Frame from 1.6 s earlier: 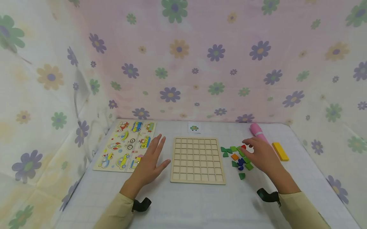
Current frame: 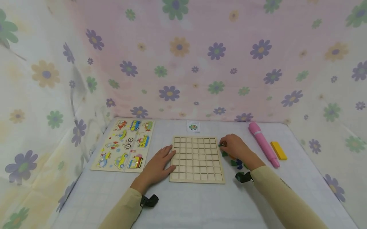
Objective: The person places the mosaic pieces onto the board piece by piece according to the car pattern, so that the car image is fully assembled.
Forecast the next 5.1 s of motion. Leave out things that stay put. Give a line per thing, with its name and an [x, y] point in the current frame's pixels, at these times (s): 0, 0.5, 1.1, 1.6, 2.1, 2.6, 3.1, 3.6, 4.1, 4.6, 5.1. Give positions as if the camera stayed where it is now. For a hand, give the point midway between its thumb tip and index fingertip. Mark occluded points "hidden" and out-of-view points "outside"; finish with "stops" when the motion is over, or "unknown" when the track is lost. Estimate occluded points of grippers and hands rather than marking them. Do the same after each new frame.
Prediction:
dark green quarter-circle tile: [221, 146] [221, 146] [220, 146] [215, 143] [211, 143] [203, 143] [197, 146] [192, 147] [190, 149] stops
right hand: [224, 148] [225, 148] [224, 146] [219, 145] [215, 144] [207, 144] [201, 146] [196, 147] [193, 150] stops

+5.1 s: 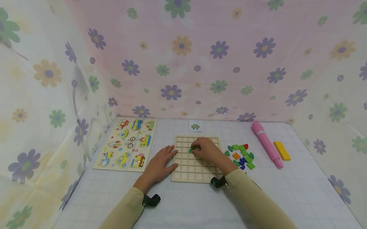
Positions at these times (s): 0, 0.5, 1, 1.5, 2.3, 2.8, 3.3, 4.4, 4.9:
light green square tile: [236, 148] [236, 148] hidden hidden [235, 148] [235, 147] [235, 146] [232, 144] [228, 143]
right hand: [195, 151] [204, 146] [220, 143] [235, 143] [240, 147] [239, 148] [239, 147] [236, 146] [232, 145]

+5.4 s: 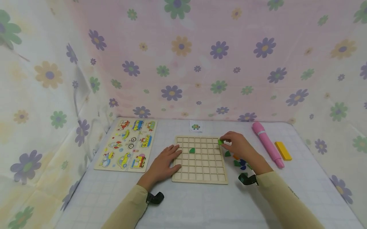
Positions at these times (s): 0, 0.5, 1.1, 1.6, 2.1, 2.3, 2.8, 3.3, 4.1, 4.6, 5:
light green square tile: [221, 142] [211, 143] [201, 148] [197, 149] stops
right hand: [225, 144] [215, 145] [204, 149] [201, 151] [201, 151] [201, 151] [209, 146] [226, 143] [235, 149] stops

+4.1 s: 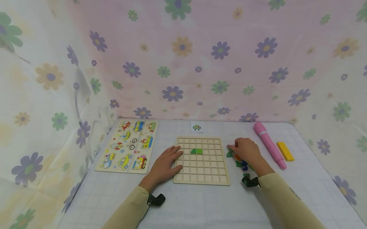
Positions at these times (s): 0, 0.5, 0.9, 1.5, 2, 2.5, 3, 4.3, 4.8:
dark green quarter-circle tile: [231, 149] [232, 146] [233, 145] [232, 144] [227, 143] [222, 143] [218, 144] [209, 146] [206, 150]
right hand: [236, 150] [234, 149] [236, 147] [234, 146] [229, 145] [224, 145] [219, 145] [211, 149] [209, 151]

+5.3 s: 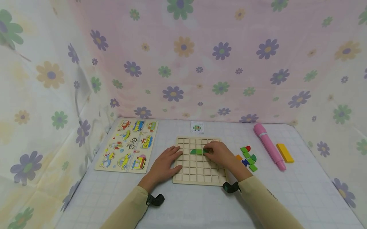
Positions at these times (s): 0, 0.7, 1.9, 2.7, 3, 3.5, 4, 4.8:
dark green quarter-circle tile: [229, 156] [229, 156] [229, 156] [229, 155] [229, 155] [227, 153] [223, 151] [214, 148]
right hand: [207, 153] [212, 149] [235, 152] [233, 157] [232, 156] [232, 154] [227, 153] [219, 151]

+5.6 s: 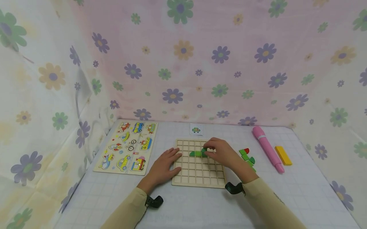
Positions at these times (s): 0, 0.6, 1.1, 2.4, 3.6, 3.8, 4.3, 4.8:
dark green quarter-circle tile: [204, 150] [198, 151] [194, 153] [186, 158] stops
right hand: [208, 152] [202, 153] [197, 155] [188, 160] [188, 160] [188, 160] [188, 161] [190, 158]

